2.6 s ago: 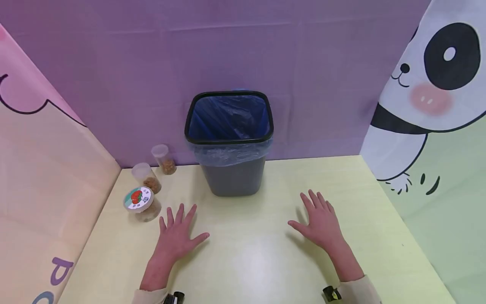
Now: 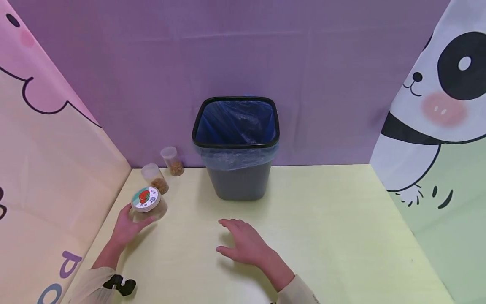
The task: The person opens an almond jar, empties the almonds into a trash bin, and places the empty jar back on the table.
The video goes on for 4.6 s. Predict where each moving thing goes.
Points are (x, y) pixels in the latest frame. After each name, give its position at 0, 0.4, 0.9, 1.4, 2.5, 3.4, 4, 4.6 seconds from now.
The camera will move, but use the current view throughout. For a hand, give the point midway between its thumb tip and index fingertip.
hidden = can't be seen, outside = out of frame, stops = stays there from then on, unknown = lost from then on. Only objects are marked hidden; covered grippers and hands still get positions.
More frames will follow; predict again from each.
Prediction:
clear plastic almond jar: (151, 207) (151, 206) (150, 206) (149, 204) (190, 219) (219, 223) (229, 215) (227, 214)
white jar lid with colorful label: (146, 198) (145, 198) (145, 198) (145, 196) (193, 209) (226, 213) (242, 208) (243, 209)
left hand: (143, 207) (150, 207) (148, 208) (146, 207) (189, 217) (216, 220) (225, 214) (223, 214)
right hand: (213, 233) (207, 234) (206, 234) (224, 232) (264, 225) (257, 207) (240, 202) (232, 206)

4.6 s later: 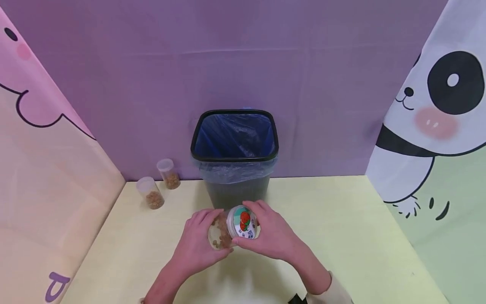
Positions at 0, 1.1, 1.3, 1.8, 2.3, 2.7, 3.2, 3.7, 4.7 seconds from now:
clear plastic almond jar: (226, 228) (232, 230) (231, 232) (232, 233) (230, 233) (231, 236) (232, 239) (228, 243) (227, 244)
white jar lid with colorful label: (243, 223) (249, 226) (249, 228) (250, 229) (249, 230) (250, 233) (250, 237) (246, 240) (244, 239)
left hand: (222, 228) (223, 231) (224, 234) (224, 236) (222, 236) (224, 238) (225, 240) (219, 244) (218, 244)
right hand: (232, 220) (238, 224) (237, 227) (236, 229) (236, 231) (237, 233) stops

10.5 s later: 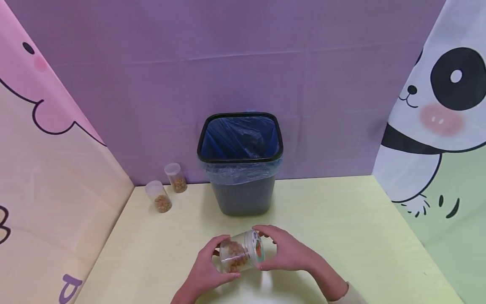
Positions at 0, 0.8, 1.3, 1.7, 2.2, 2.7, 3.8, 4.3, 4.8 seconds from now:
clear plastic almond jar: (238, 253) (240, 255) (242, 256) (243, 259) (242, 260) (244, 263) (242, 261) stops
white jar lid with colorful label: (257, 247) (258, 250) (258, 250) (259, 254) (264, 252) (279, 248) (294, 237) (298, 234) (303, 225)
left hand: (229, 251) (231, 254) (232, 255) (233, 257) (232, 258) (232, 259) (231, 260) stops
right hand: (246, 243) (248, 242) (248, 245) (248, 251) (255, 250) (268, 244) (284, 234) (288, 230) (294, 223)

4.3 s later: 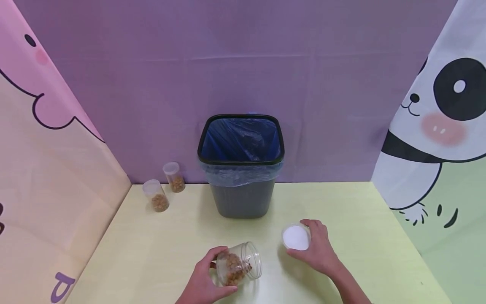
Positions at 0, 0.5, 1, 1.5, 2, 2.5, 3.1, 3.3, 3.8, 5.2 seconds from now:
white jar lid with colorful label: (296, 238) (302, 229) (304, 226) (309, 213) (322, 206) (326, 201) (332, 200) (332, 199) (332, 201) (333, 204)
right hand: (286, 234) (293, 226) (295, 222) (302, 212) (315, 206) (318, 200) (324, 199) (325, 199) (326, 201) (326, 204)

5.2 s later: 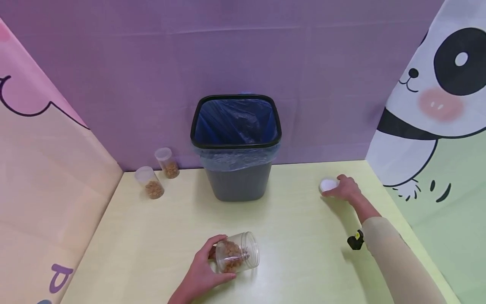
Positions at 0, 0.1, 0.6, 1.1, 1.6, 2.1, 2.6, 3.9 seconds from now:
right hand: (322, 185) (322, 185) (320, 186) (320, 188) (319, 184) (310, 159) (294, 140) (266, 119)

